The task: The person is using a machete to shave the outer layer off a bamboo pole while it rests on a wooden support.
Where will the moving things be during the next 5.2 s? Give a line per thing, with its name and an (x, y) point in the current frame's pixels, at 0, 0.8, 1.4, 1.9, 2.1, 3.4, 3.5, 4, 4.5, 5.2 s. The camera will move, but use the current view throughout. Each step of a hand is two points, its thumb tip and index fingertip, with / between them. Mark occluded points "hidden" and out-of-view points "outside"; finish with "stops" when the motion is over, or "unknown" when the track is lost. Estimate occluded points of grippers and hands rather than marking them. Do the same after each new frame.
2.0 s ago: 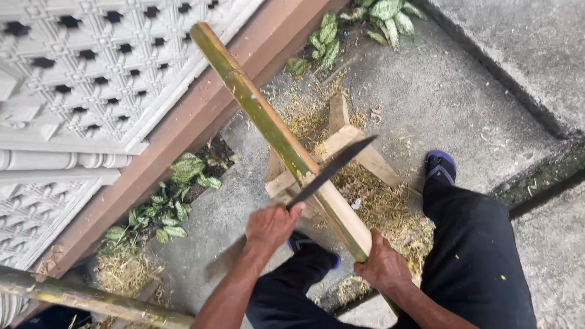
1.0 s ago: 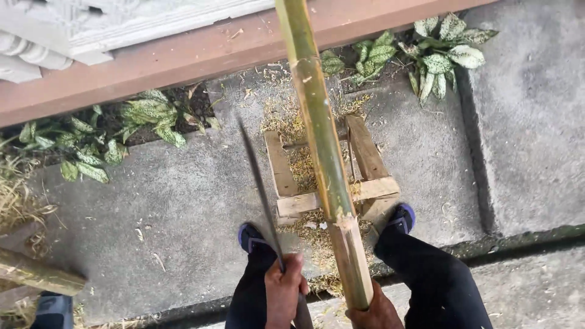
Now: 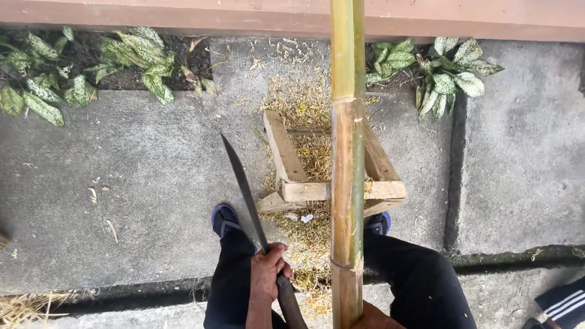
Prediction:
machete with dark blade and wooden handle: (261, 236) (270, 225) (270, 233) (263, 241) (248, 245) (307, 103) (307, 104) (304, 103) (305, 101) (308, 108)
green bamboo pole: (347, 192) (355, 210) (362, 226) (366, 217) (359, 209) (342, 204) stops
left hand: (281, 245)/(285, 248) (293, 238)/(291, 239) (291, 242)/(292, 242) (275, 238)/(284, 240) (255, 241)/(262, 245) (301, 105)/(278, 119) (302, 106)/(277, 118) (302, 109)/(275, 117) (302, 106)/(277, 113) (304, 111)/(278, 120)
right hand: (345, 301)/(344, 270) (343, 295)/(349, 272) (353, 294)/(361, 268) (354, 277)/(359, 255) (348, 270)/(356, 248) (367, 97)/(377, 83) (367, 97)/(380, 80) (363, 100)/(375, 80) (362, 102)/(374, 85) (362, 110)/(375, 92)

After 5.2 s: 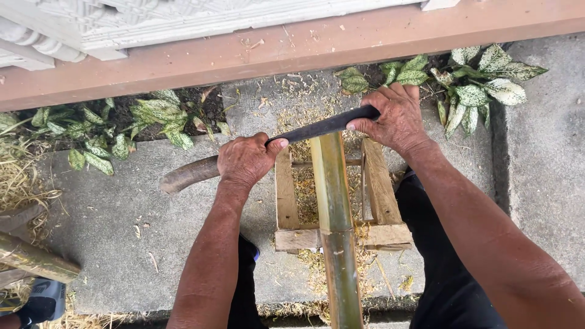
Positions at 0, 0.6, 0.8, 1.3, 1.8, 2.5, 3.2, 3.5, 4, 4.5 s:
machete with dark blade and wooden handle: (291, 136) (300, 225) (299, 214) (286, 140) (295, 228) (290, 220) (293, 227) (287, 152) (287, 160) (288, 179)
left hand: (286, 140)/(266, 149) (294, 228)/(273, 237) (292, 220)/(272, 225) (284, 148)/(265, 155) (288, 228)/(270, 235) (281, 217)/(266, 228) (284, 224)/(268, 232) (283, 161)/(264, 178) (280, 166)/(264, 179) (285, 186)/(272, 190)
right hand: (348, 133)/(364, 110) (359, 220)/(372, 200) (357, 210)/(370, 188) (340, 130)/(356, 113) (349, 224)/(363, 204) (341, 212)/(354, 195) (348, 219)/(366, 203) (343, 143)/(356, 128) (346, 151)/(359, 133) (341, 175)/(357, 154)

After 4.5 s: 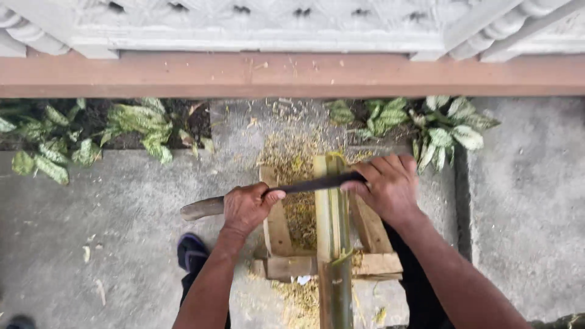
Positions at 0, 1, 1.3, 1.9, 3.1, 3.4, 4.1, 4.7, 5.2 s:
machete with dark blade and wooden handle: (289, 188) (286, 215) (285, 165) (286, 174) (286, 167) (279, 243) (282, 158) (276, 193) (275, 258)
left hand: (284, 195)/(267, 199) (278, 217)/(262, 227) (277, 179)/(264, 189) (279, 183)/(268, 184) (276, 177)/(257, 186) (272, 242)/(250, 249) (278, 160)/(251, 171) (278, 199)/(251, 214) (280, 257)/(254, 270)
right hand: (344, 187)/(359, 168) (342, 217)/(355, 195) (337, 168)/(351, 150) (335, 170)/(344, 153) (340, 160)/(345, 146) (341, 230)/(344, 213) (336, 150)/(341, 134) (336, 186)/(341, 172) (341, 242)/(345, 226)

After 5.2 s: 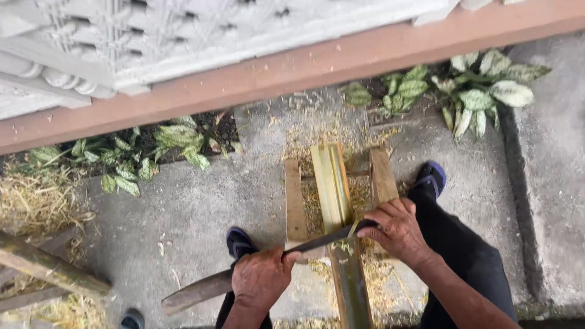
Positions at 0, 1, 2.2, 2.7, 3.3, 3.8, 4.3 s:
machete with dark blade and wooden handle: (294, 250) (281, 178) (278, 177) (279, 188) (275, 175) (283, 221) (286, 248)
left hand: (297, 250)/(277, 262) (279, 185)/(260, 203) (274, 186)/(258, 200) (277, 199)/(260, 213) (272, 185)/(259, 195) (278, 227)/(264, 240) (283, 249)/(269, 255)
right hand: (359, 232)/(363, 216) (344, 162)/(345, 149) (331, 158)/(335, 143) (333, 170)/(337, 156) (333, 153)/(330, 142) (342, 204)/(342, 188) (345, 225)/(348, 208)

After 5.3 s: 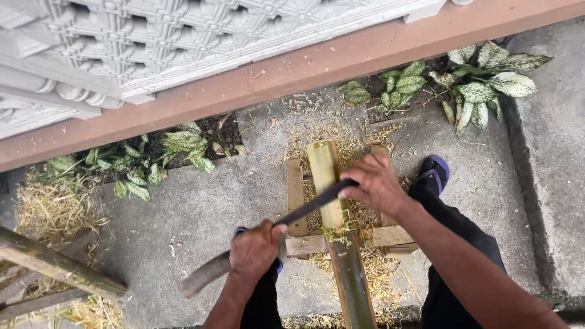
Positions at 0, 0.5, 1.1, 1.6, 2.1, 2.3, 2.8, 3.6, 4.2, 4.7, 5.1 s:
machete with dark blade and wooden handle: (285, 220) (283, 210) (283, 208) (278, 178) (281, 199) (280, 182) (290, 221) (305, 228) (300, 217) (304, 212) (304, 222)
left hand: (282, 224)/(268, 236) (280, 215)/(268, 223) (282, 215)/(270, 225) (277, 192)/(265, 201) (278, 197)/(268, 207) (278, 190)/(267, 200) (289, 226)/(278, 233) (293, 233)/(283, 233) (302, 235)/(297, 233) (297, 224)/(290, 228) (292, 224)/(289, 227)
right hand: (336, 189)/(336, 179) (338, 186)/(340, 174) (340, 187)/(340, 172) (333, 165)/(339, 151) (334, 168)/(335, 159) (336, 160)/(338, 150) (349, 203)/(356, 186) (485, 198)/(522, 173) (480, 236)/(508, 216) (481, 233)/(507, 214) (493, 236)/(520, 218)

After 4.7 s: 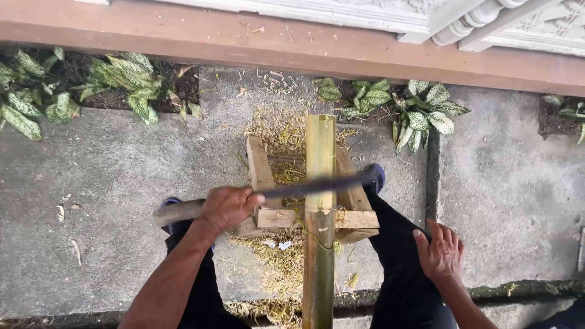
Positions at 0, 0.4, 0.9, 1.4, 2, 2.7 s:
machete with dark blade and wooden handle: (271, 193) (269, 203) (259, 189) (261, 182) (263, 237) (279, 157)
left hand: (264, 203)/(249, 207) (260, 203)/(248, 206) (255, 197)/(242, 204) (261, 200)/(248, 202) (256, 243)/(239, 244) (271, 162)/(254, 172)
right hand: (416, 232)/(431, 221) (424, 236)/(439, 224) (420, 236)/(434, 226) (418, 226)/(432, 214) (412, 212)/(422, 199) (349, 144)/(358, 135)

